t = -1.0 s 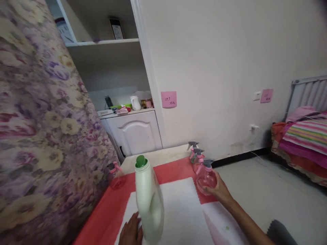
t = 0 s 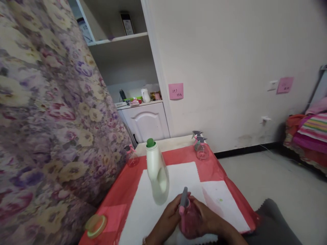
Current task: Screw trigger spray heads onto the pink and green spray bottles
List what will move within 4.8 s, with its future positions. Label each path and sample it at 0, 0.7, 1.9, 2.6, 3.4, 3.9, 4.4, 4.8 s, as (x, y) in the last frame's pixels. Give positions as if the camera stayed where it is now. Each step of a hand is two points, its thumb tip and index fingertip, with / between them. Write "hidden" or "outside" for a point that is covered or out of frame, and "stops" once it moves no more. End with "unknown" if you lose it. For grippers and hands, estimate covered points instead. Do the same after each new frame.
grey and pink trigger spray head: (183, 200) (184, 201) (184, 201) (184, 200) (178, 191) (172, 189) (165, 193) (168, 196)
left hand: (185, 206)/(190, 193) (188, 209)/(186, 200) (188, 209)/(187, 198) (189, 209)/(186, 195) (185, 198)/(179, 191) (179, 195)/(174, 186) (176, 194)/(170, 186) (178, 196)/(173, 188)

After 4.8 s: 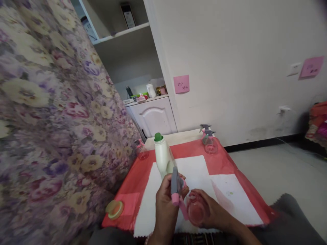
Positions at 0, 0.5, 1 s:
grey and pink trigger spray head: (176, 186) (158, 189) (135, 177)
left hand: (186, 187)/(181, 179) (171, 187)/(166, 180) (132, 181)/(134, 173)
right hand: (200, 229)/(192, 194) (200, 227)/(192, 195) (206, 230)/(194, 195)

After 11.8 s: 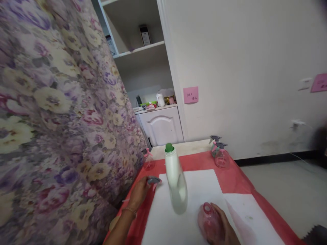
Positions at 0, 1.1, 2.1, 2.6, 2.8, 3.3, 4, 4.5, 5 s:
grey and pink trigger spray head: hidden (205, 178) (214, 194) (210, 193) (215, 197) (214, 197) (211, 196) (210, 194) (214, 190)
right hand: (210, 232)/(212, 205) (209, 232)/(213, 202) (207, 231)/(213, 203) (209, 231)/(213, 202) (209, 232)/(213, 202) (208, 232)/(213, 203) (212, 209)/(208, 200) (208, 208)/(203, 200) (209, 207)/(202, 199)

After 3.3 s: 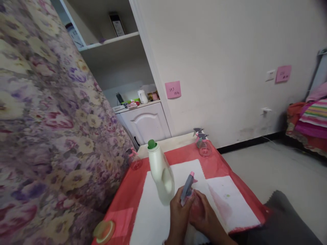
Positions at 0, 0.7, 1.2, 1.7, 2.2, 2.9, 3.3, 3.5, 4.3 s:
left hand: (195, 195)/(193, 187) (191, 196)/(189, 184) (184, 200)/(184, 187) (185, 186)/(189, 182) (186, 187)/(188, 191) stops
right hand: (191, 218)/(195, 191) (192, 197)/(189, 189) (188, 197)/(184, 191) (188, 196)/(182, 190) (186, 197)/(186, 190) (187, 196)/(189, 190) stops

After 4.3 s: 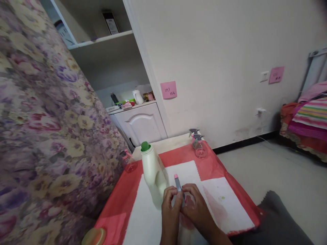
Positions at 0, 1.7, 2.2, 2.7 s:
translucent pink spray bottle: (188, 212) (176, 229) (154, 230) (135, 231)
grey and pink trigger spray head: (179, 187) (169, 207) (149, 207) (130, 206)
left hand: (181, 192)/(181, 196) (182, 236)/(168, 211) unknown
right hand: (181, 201)/(182, 194) (179, 231)/(177, 215) (182, 243)/(177, 223) (182, 240)/(178, 228)

